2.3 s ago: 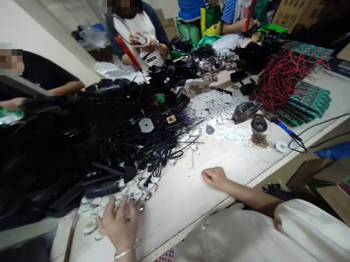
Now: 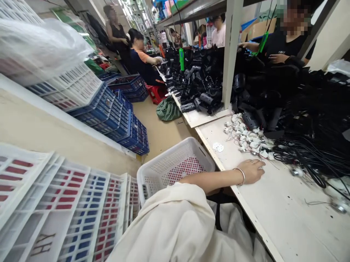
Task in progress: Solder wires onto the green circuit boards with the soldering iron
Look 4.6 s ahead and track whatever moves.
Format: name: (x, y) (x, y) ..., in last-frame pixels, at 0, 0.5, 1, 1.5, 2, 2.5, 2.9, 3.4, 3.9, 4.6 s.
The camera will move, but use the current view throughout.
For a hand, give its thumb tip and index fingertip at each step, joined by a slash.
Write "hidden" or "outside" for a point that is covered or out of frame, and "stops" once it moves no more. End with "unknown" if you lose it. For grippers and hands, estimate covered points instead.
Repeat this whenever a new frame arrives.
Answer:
green circuit board panel with red wires: hidden hidden (308, 233) (296, 221) (313, 237) (313, 237) (313, 237) (312, 241) (331, 257) (325, 249)
blue-handled soldering iron: hidden hidden hidden hidden hidden outside outside outside (319, 240) outside
black bundled power cord: hidden hidden hidden hidden hidden (349, 152) (249, 160) (251, 161) (260, 170) (264, 169)
left hand: (262, 175)/(262, 173) (261, 175)/(261, 174) (269, 188)/(276, 185) (277, 226)/(288, 228) (307, 194)/(313, 191) (317, 148)/(329, 146) (256, 165)/(257, 162) (288, 197)/(287, 199) (297, 222)/(301, 226) (282, 211)/(284, 211)

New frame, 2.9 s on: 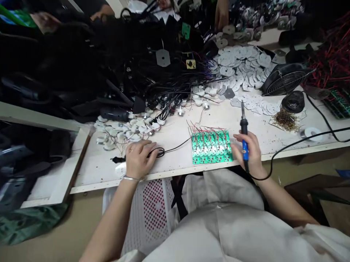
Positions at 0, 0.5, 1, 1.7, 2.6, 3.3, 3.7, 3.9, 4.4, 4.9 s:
green circuit board panel with red wires: (212, 147) (216, 146) (222, 145) (220, 142) stops
blue-handled soldering iron: (244, 138) (232, 136) (210, 146) (264, 137) (307, 136) (260, 159) (249, 172) (243, 179) (240, 179) (245, 178)
black bundled power cord: (150, 153) (145, 157) (153, 157) (154, 151) (161, 150) (157, 154) stops
left hand: (159, 149)/(159, 144) (191, 140)/(193, 141) (200, 153)/(202, 152) (197, 152)/(197, 151) (202, 154)/(202, 153) (204, 156)/(204, 159) (206, 163)/(206, 167) stops
right hand: (232, 146)/(237, 135) (228, 148)/(226, 139) (205, 151)/(203, 149) (250, 147)/(252, 133) (306, 126)/(296, 129) (265, 153)/(256, 144) unknown

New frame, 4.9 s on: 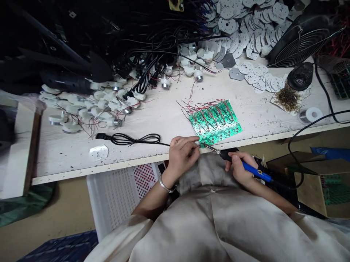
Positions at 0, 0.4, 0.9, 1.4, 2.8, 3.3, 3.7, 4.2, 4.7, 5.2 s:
blue-handled soldering iron: (242, 164) (248, 161) (225, 144) (223, 139) (230, 165) (228, 163) (226, 166) (238, 162) (238, 159) (219, 150)
left hand: (196, 146)/(197, 150) (197, 146)/(197, 150) (199, 151)/(199, 151) (195, 145)/(195, 144) (194, 139)/(193, 142) (194, 139)/(193, 142) (193, 138)/(193, 142) (193, 140)/(194, 143) (192, 141)/(192, 145) (194, 139)/(194, 141)
right hand: (232, 157)/(227, 157) (239, 155)/(235, 150) (224, 150)/(219, 134) (212, 142)/(213, 125) (218, 158)/(216, 155) (219, 158)/(218, 154) (216, 160)/(215, 157) (228, 155)/(227, 149) (225, 153)/(229, 144) (211, 146)/(208, 142)

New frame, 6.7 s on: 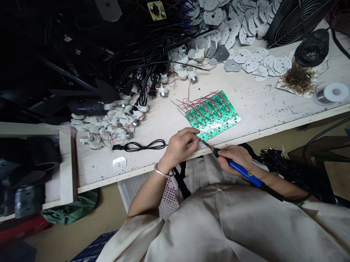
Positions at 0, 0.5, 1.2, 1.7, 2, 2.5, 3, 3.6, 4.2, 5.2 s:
blue-handled soldering iron: (230, 162) (237, 157) (247, 152) (237, 144) (222, 141) (223, 140) (233, 147) (229, 165) (233, 167) (240, 151)
black bundled power cord: (144, 146) (145, 147) (139, 148) (140, 150) (138, 150) (142, 148) (143, 147) (143, 147) (143, 147) (140, 148)

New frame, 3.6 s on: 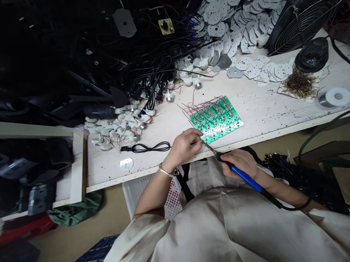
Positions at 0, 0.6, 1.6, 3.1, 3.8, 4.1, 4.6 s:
blue-handled soldering iron: (232, 167) (236, 168) (243, 153) (224, 146) (241, 170) (232, 168) (232, 169)
right hand: (224, 162)/(220, 159) (226, 163)/(222, 160) (232, 150)/(229, 140) (214, 141)/(211, 134) (232, 165)/(224, 159) (225, 164)/(218, 160) (225, 163)/(219, 159)

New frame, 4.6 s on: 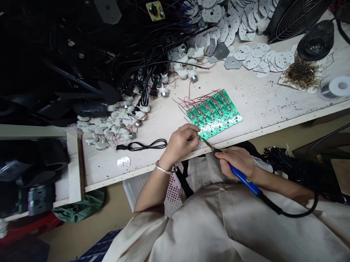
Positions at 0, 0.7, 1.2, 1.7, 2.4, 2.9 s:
blue-handled soldering iron: (230, 165) (251, 157) (247, 154) (243, 151) (226, 142) (221, 140)
right hand: (223, 160)/(216, 156) (239, 150)/(233, 144) (233, 148)/(231, 141) (230, 146)/(229, 139) (216, 139)/(211, 133) (212, 136)/(209, 129)

